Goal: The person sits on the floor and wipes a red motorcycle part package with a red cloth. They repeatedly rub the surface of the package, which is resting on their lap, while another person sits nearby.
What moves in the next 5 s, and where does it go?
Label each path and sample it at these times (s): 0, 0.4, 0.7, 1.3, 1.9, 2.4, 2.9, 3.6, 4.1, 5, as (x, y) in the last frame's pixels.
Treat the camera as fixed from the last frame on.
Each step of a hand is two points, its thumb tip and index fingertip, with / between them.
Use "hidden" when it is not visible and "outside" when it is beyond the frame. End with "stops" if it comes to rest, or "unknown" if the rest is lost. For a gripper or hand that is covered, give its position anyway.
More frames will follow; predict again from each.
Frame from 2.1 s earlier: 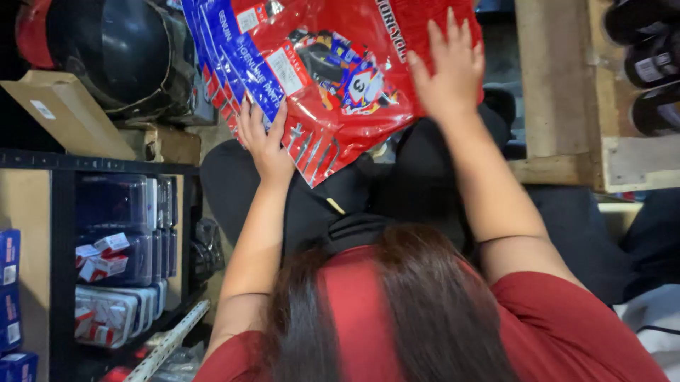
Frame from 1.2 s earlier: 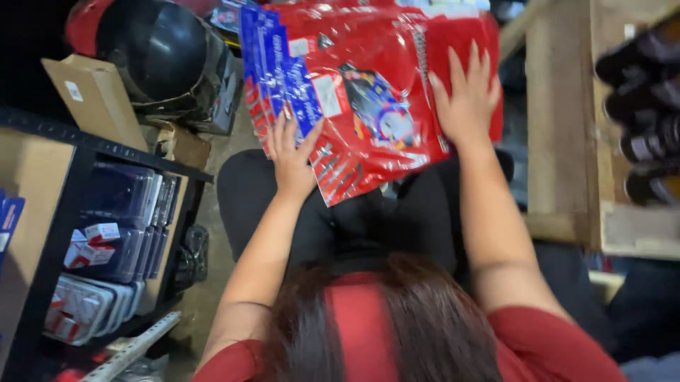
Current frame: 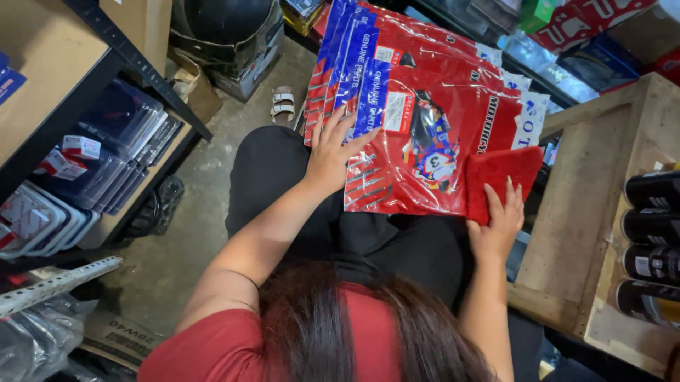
red cloth: (503, 183) (496, 160) (491, 154) (422, 157) (462, 158) (441, 114) (430, 161) (489, 175) (479, 181) (475, 151)
red and blue motorcycle cable package: (436, 143) (436, 133) (430, 128) (424, 120) (414, 119) (413, 129) (426, 109) (416, 118) (409, 123) (410, 122)
left hand: (362, 149)/(378, 130) (365, 145)/(381, 126) (357, 140)/(377, 122) (353, 147)/(361, 119) stops
right hand: (466, 218)/(484, 186) (453, 203)/(478, 158) (453, 191)/(477, 152) (376, 174)/(379, 152) (426, 170)/(440, 154) (391, 114)/(411, 92) (367, 173)/(395, 147) (496, 145)/(511, 140) (477, 166)/(479, 168) (446, 146)/(458, 132)

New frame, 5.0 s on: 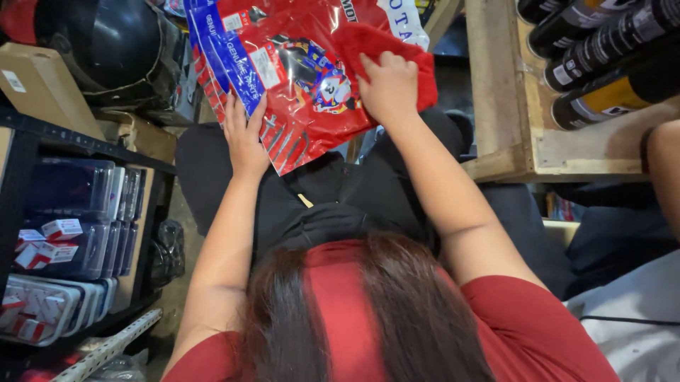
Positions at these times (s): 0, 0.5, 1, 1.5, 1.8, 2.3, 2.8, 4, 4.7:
red cloth: (391, 64) (384, 43) (365, 54) (350, 59) (348, 86) (368, 65) (393, 58) (383, 99) (384, 123)
red and blue motorcycle cable package: (313, 69) (314, 69) (313, 81) (316, 84) (322, 73) (316, 71) (314, 80) (317, 79) (322, 89)
right hand: (361, 74)/(365, 53) (342, 32)/(348, 14) (326, 55)/(321, 38) (310, 60)/(310, 46) (305, 90)/(309, 74) (310, 60)/(324, 56) (341, 36)/(349, 29) (347, 94)/(351, 82) (358, 126)/(356, 115)

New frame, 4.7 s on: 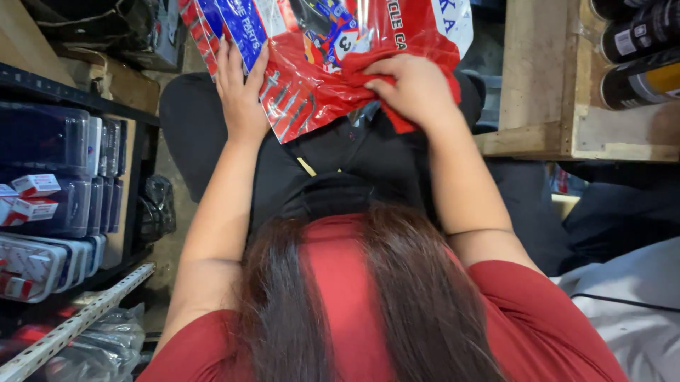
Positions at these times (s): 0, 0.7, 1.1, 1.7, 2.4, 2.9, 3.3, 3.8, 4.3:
red cloth: (404, 83) (344, 64) (398, 91) (440, 69) (403, 93) (454, 34) (433, 39) (404, 47) (452, 40)
right hand: (374, 85)/(372, 73) (300, 56)/(300, 45) (374, 92)/(372, 81) (414, 53)/(419, 41) (383, 87)/(383, 77) (434, 10)/(448, 8) unknown

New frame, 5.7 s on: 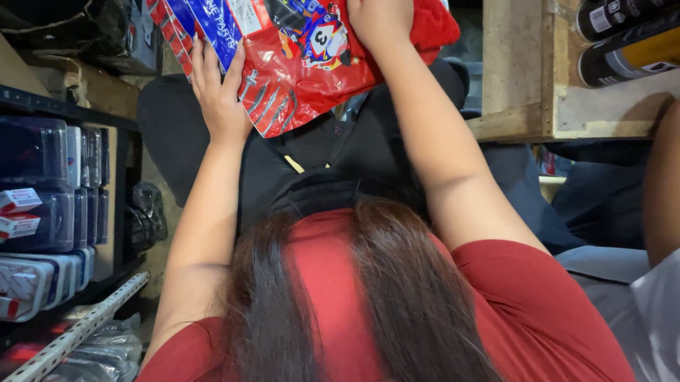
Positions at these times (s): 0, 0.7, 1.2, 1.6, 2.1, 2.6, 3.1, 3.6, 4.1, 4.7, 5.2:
red cloth: (416, 21) (413, 23) (413, 24) (413, 25) (415, 27) (434, 34) (425, 33) (435, 33) (432, 22) (429, 13) outside
red and blue motorcycle cable package: (310, 38) (313, 38) (313, 38) (313, 38) (313, 39) (312, 43) (337, 48) (328, 38) (326, 29) (324, 21) (321, 17)
left hand: (256, 73)/(244, 43) (253, 71)/(245, 43) (252, 69)/(245, 41) (255, 70)/(246, 41) (258, 71)/(247, 42) (250, 65)/(232, 44) (263, 77)/(248, 55) (268, 79)/(249, 57) (262, 73)/(250, 51) (250, 63)/(223, 37) (257, 68)/(252, 46)
right hand: outside outside/(358, 1) outside/(358, 0) outside/(358, 1) (343, 1)/(360, 3) (358, 9)/(373, 12) (368, 17)/(378, 9) (371, 22)/(380, 16) outside outside outside

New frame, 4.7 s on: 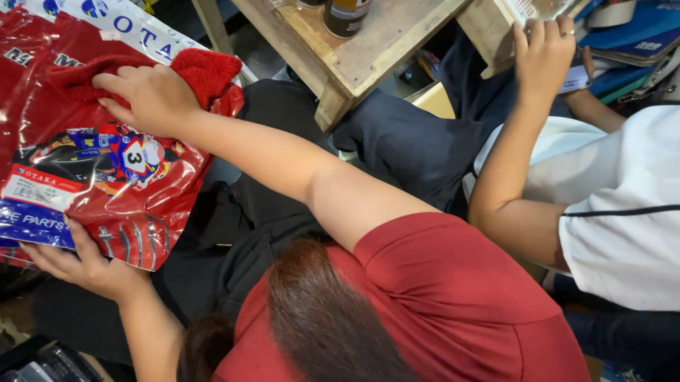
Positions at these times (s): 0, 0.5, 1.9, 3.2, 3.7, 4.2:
red cloth: (170, 81) (160, 65) hidden hidden hidden (139, 130)
red and blue motorcycle cable package: (106, 149) (101, 149) (119, 169) (126, 171) stops
left hand: (75, 231)/(30, 235) (87, 228)/(64, 218) (102, 231)/(75, 218) (102, 228)/(69, 220) (102, 232)/(72, 221) (99, 234)/(68, 222)
right hand: (104, 97)/(101, 81) (95, 80)/(92, 62) unknown

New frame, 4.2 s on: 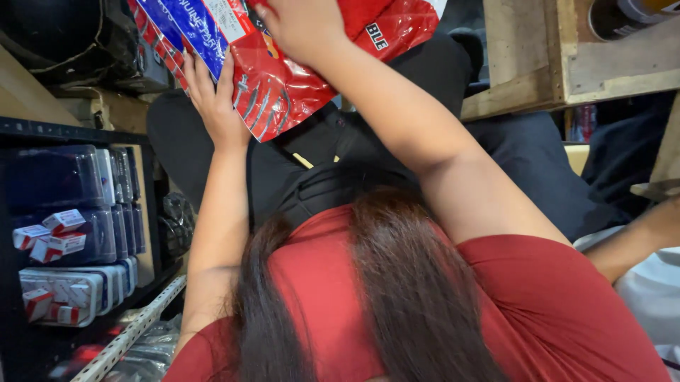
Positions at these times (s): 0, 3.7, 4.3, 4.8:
red cloth: (345, 8) hidden outside outside
red and blue motorcycle cable package: (297, 40) (291, 35) (309, 9) (307, 9)
left hand: (243, 78)/(233, 51) (238, 82)/(227, 58) (260, 67)/(251, 45) (260, 68)/(250, 46)

